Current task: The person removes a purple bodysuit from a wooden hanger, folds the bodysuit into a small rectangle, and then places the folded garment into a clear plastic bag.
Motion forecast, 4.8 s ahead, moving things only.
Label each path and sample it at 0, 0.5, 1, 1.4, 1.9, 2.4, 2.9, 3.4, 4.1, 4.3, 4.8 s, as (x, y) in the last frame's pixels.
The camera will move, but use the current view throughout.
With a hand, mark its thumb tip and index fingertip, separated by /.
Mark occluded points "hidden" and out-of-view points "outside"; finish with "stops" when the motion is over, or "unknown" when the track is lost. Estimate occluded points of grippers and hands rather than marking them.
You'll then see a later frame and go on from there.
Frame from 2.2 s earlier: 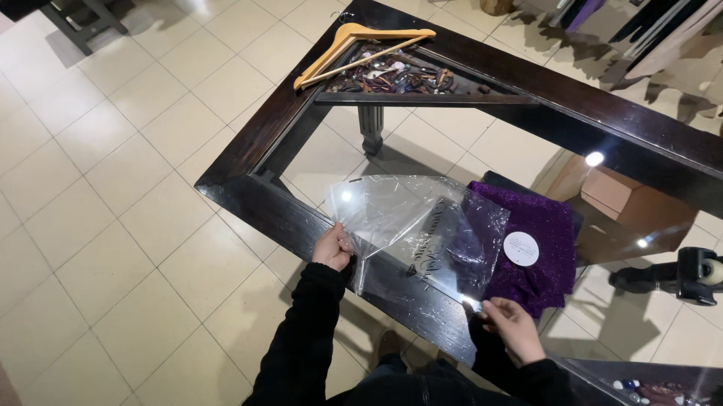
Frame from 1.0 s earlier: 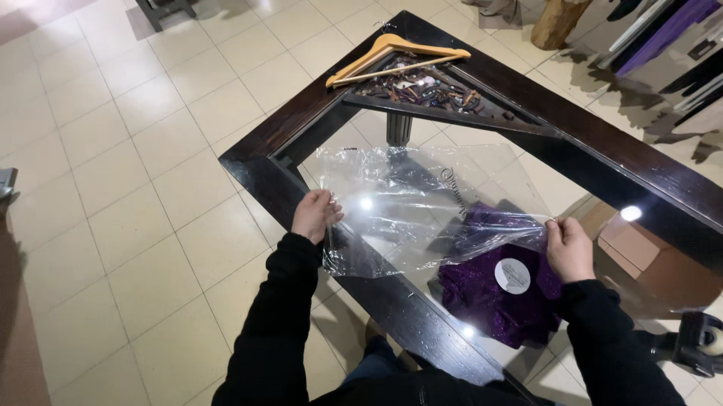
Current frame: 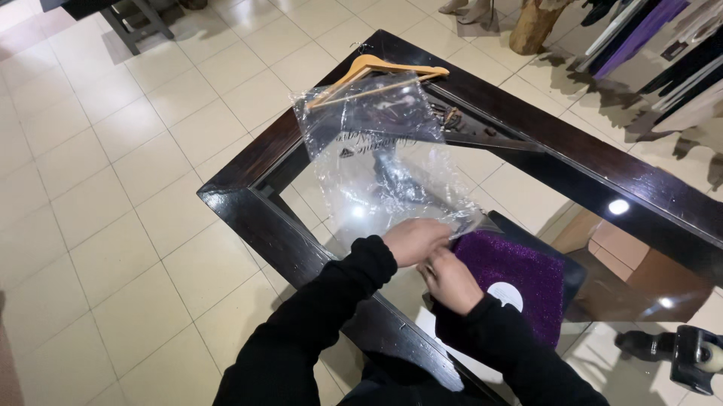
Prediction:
clear plastic bag: (382, 158) (385, 197) (389, 197) (383, 208) (382, 216) (382, 209) (386, 198) stops
left hand: (448, 244)/(447, 246) (409, 241)/(411, 244) (425, 248)/(426, 247) (439, 254)/(439, 253) (422, 264)/(404, 229) (388, 241)/(368, 222) (393, 221)/(374, 203) (451, 295)/(439, 280) (467, 284)/(453, 282) (479, 288)/(463, 278) (509, 344)/(509, 324)
right hand: (415, 270)/(420, 261) (395, 277)/(394, 264) (409, 266)/(413, 262) (389, 259)/(399, 235) (390, 254)/(397, 225) (408, 243)/(426, 214) (468, 299)/(472, 281) (559, 319)/(568, 316) (533, 302)/(544, 305) (538, 302)/(564, 291) (495, 289)/(518, 278)

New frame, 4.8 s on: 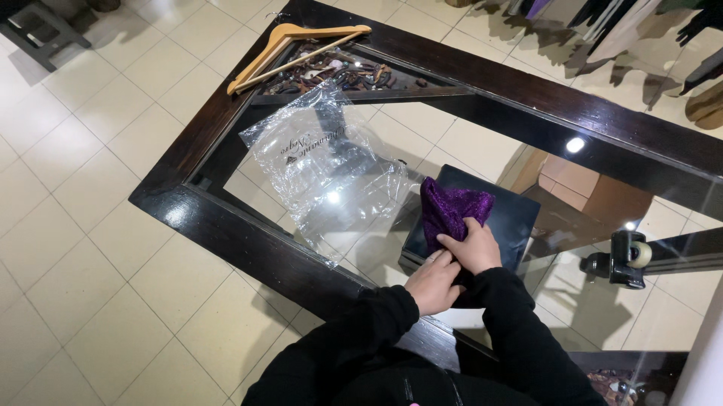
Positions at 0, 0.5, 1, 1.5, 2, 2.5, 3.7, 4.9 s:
clear plastic bag: (325, 173) (325, 168) (323, 163) (327, 175) (351, 177) (374, 203) (387, 219) (395, 228)
folded purple bodysuit: (454, 222) (449, 237) (405, 245) (378, 248) (400, 244) (384, 214) (371, 203) (356, 195)
left hand: (459, 284)/(458, 266) (360, 236)/(361, 205) (352, 208)/(358, 200) (347, 220)/(357, 217) (385, 229)/(391, 215) (432, 253)/(435, 237) (450, 289)/(450, 270) (399, 212)/(396, 193)
right hand: (440, 236)/(462, 221) (448, 240)/(456, 226) (426, 276)/(419, 258) (401, 254)/(394, 238) (397, 238)/(400, 223) (393, 232)/(399, 222) (347, 252)/(352, 221) (380, 213)/(393, 181)

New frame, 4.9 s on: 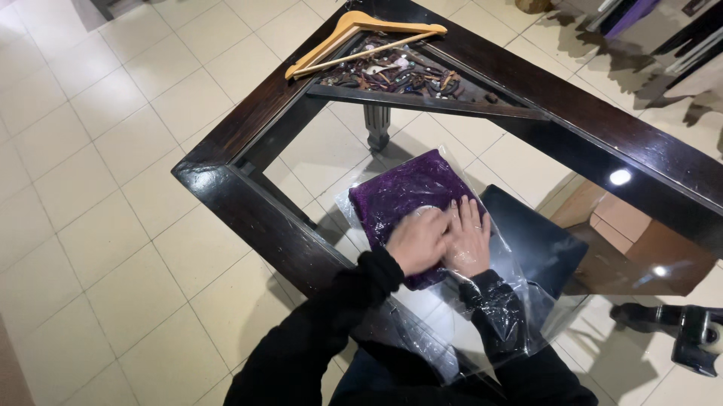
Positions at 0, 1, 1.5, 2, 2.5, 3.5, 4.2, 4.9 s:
clear plastic bag: (446, 254) (461, 234) (443, 231) (446, 242) (451, 240) (447, 234) stops
folded purple bodysuit: (413, 214) (417, 216) (433, 259) (440, 261) stops
left hand: (460, 243)/(457, 220) (433, 192)/(412, 166) (407, 276)/(385, 251) (422, 304)/(410, 261) (429, 268)/(415, 228) (441, 230)/(427, 197) (438, 204)/(418, 173) (405, 173)/(401, 176)
right hand: (431, 234)/(452, 202) (543, 248)/(572, 229) (442, 295)/(451, 262) (420, 323)/(442, 284) (443, 280)/(466, 245) (454, 243)/(474, 213) (477, 209)/(495, 189) (510, 205)/(514, 207)

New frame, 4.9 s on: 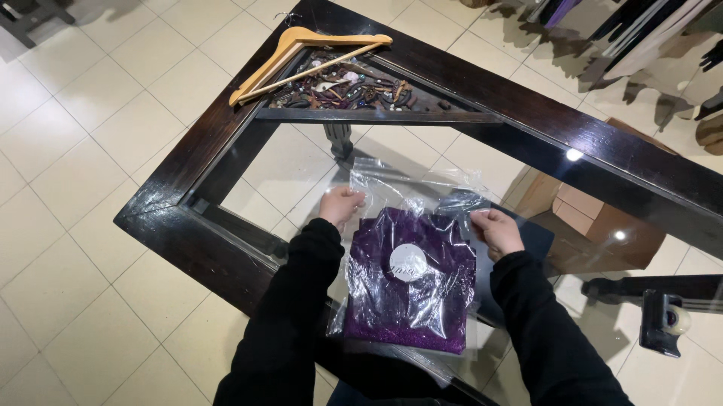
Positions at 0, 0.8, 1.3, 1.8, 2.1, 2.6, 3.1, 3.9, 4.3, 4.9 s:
clear plastic bag: (411, 254) (418, 245) (413, 272) (413, 262) (413, 253) (414, 247) (414, 259) (422, 289) stops
folded purple bodysuit: (409, 280) (419, 226) (417, 249) (416, 251) (416, 248) (417, 246) (419, 257) (426, 288) stops
left hand: (364, 195)/(360, 197) (342, 278)/(348, 277) (339, 349)/(354, 323) (339, 311)/(350, 305) (346, 273)/(353, 282) (354, 265)/(344, 263) (442, 272)/(432, 230) (428, 280)/(433, 246) (438, 281)/(426, 239) (434, 276)/(414, 232)
right hand: (471, 214)/(475, 215) (501, 300)/(488, 292) (461, 366)/(449, 340) (477, 334)/(463, 325) (489, 287)/(475, 289) (475, 264)/(470, 271) (473, 279)/(468, 287) (429, 276)/(440, 251) (426, 277)/(442, 248) (430, 276)/(448, 245)

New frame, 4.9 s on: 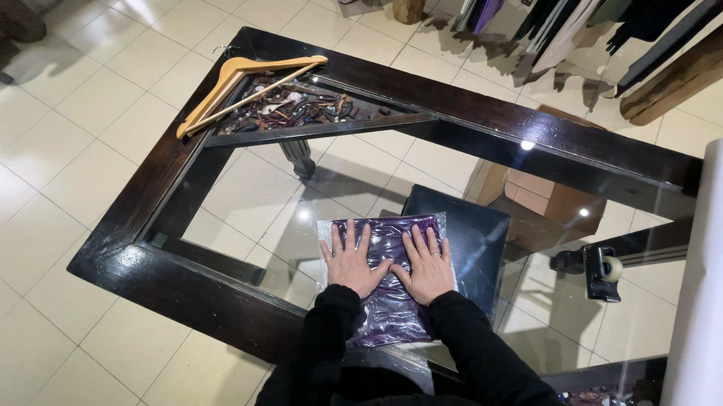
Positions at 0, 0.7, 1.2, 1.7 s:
left hand: (391, 263)/(368, 226) (412, 322)/(396, 281) (406, 327)/(397, 284) (385, 320)/(361, 282)
right hand: (390, 266)/(404, 235) (397, 265)/(409, 235) (393, 327)/(402, 288) (423, 320)/(431, 286)

